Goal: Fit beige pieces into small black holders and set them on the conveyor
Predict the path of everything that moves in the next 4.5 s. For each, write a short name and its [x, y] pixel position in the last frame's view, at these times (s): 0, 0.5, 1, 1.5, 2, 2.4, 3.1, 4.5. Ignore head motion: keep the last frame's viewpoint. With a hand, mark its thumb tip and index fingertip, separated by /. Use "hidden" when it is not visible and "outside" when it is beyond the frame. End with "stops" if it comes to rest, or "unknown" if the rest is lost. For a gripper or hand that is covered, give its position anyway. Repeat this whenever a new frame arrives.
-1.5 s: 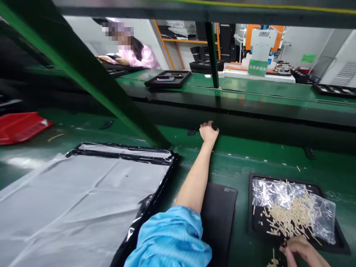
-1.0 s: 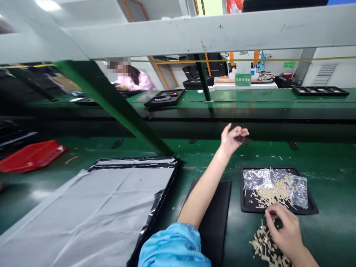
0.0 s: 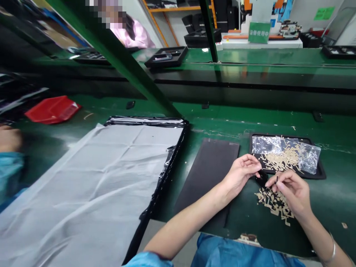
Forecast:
small black holder: [261, 177] [266, 184] [269, 181] [268, 178] [269, 178] [269, 179] [269, 179] [270, 176]
left hand: [264, 167]/[257, 163] [273, 175]/[273, 175] [274, 176]/[266, 174] [271, 179]/[264, 174] [271, 180]/[266, 176] [272, 180]/[266, 176] [273, 180]/[266, 176] [278, 190]/[273, 166]
right hand: [276, 182]/[278, 186] [272, 186]/[271, 186] [281, 178]/[282, 180] stops

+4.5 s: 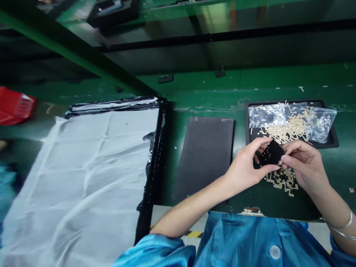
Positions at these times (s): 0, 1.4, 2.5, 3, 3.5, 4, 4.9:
small black holder: [271, 154] [270, 137] [318, 64] stops
empty black tray: [205, 159] [205, 159] [209, 161] [65, 155] hidden hidden hidden
left hand: [281, 169]/[275, 142] [261, 131]/[259, 135] [195, 177]/[178, 184] [64, 256]/outside unknown
right hand: [280, 158]/[285, 157] [282, 151]/[282, 160] [266, 164]/[269, 168] [262, 151]/[262, 156] [263, 146]/[263, 151] [260, 152]/[259, 158] [278, 148]/[275, 152]

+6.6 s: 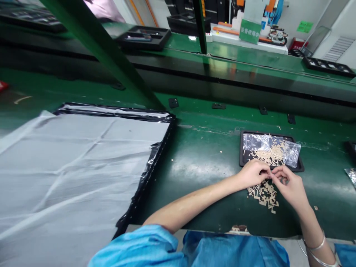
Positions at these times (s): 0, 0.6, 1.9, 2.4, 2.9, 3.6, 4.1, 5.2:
tiny beige-backed strip: [271, 175] [273, 173] [268, 155] [267, 158] [272, 154] [267, 157] [266, 158] [263, 163]
left hand: [269, 176]/[270, 179] [267, 178]/[269, 185] [267, 158]/[267, 162] [265, 161]/[265, 166] [267, 156]/[264, 159] [266, 158]/[266, 162] [265, 159]/[265, 164] [265, 162]/[259, 165]
right hand: [271, 174]/[272, 174] [275, 174]/[276, 176] [270, 158]/[270, 158] [270, 159]/[268, 161] [274, 157]/[272, 155] [269, 160]/[267, 159] [268, 160]/[267, 160] [265, 166]/[265, 165]

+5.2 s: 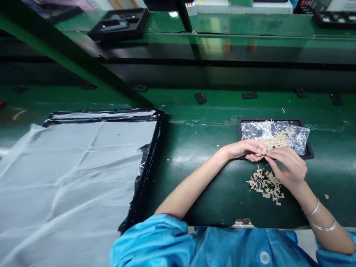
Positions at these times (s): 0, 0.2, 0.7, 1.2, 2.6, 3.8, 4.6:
small black holder: [250, 95] [250, 95] [250, 95] [254, 93] [267, 149] stops
tiny beige-backed strip: [264, 156] [262, 157] [268, 154] [266, 153] [274, 147] [274, 146] [275, 144]
left hand: [265, 155]/[260, 157] [267, 155]/[260, 159] [266, 116]/[267, 114] [255, 97]/[253, 94] [274, 155]/[266, 145] stops
right hand: [267, 158]/[266, 159] [266, 159]/[264, 161] [270, 157]/[270, 157] [269, 156]/[266, 157] [275, 148]/[276, 149] [274, 147]/[275, 148] [277, 145]/[277, 147]

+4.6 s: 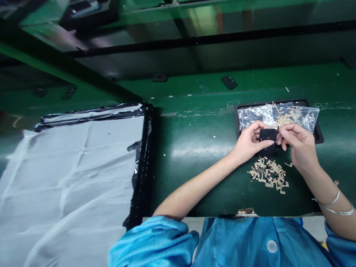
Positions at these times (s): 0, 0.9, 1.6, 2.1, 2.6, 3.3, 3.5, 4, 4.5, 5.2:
small black holder: [268, 139] [272, 140] [267, 138] [269, 140] [271, 137] [290, 62] [270, 79] stops
left hand: [278, 144]/[267, 134] [284, 153]/[273, 128] [279, 145]/[276, 126] [275, 145]/[280, 131] [280, 148]/[274, 126] [269, 132]/[265, 111] [271, 132]/[269, 114] [269, 126]/[275, 127] [276, 133]/[267, 145] [274, 135]/[272, 138]
right hand: [279, 131]/[280, 133] [279, 138]/[283, 138] [277, 139]/[280, 145] [276, 139]/[281, 147] [270, 145]/[275, 148] [302, 68]/[303, 74] [310, 73]/[314, 71] [293, 160]/[291, 164] [278, 144]/[277, 146] [272, 139]/[268, 136]

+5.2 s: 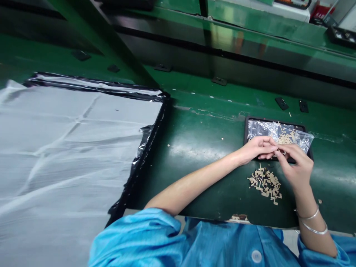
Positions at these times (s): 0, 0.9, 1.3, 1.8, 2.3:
tiny beige-backed strip: [276, 150] [277, 148] [288, 141] [275, 146] [288, 143]
right hand: [276, 152]/[274, 149] [279, 151]/[277, 150] [290, 144]/[288, 141] [278, 150]/[276, 149] [289, 147]/[287, 144]

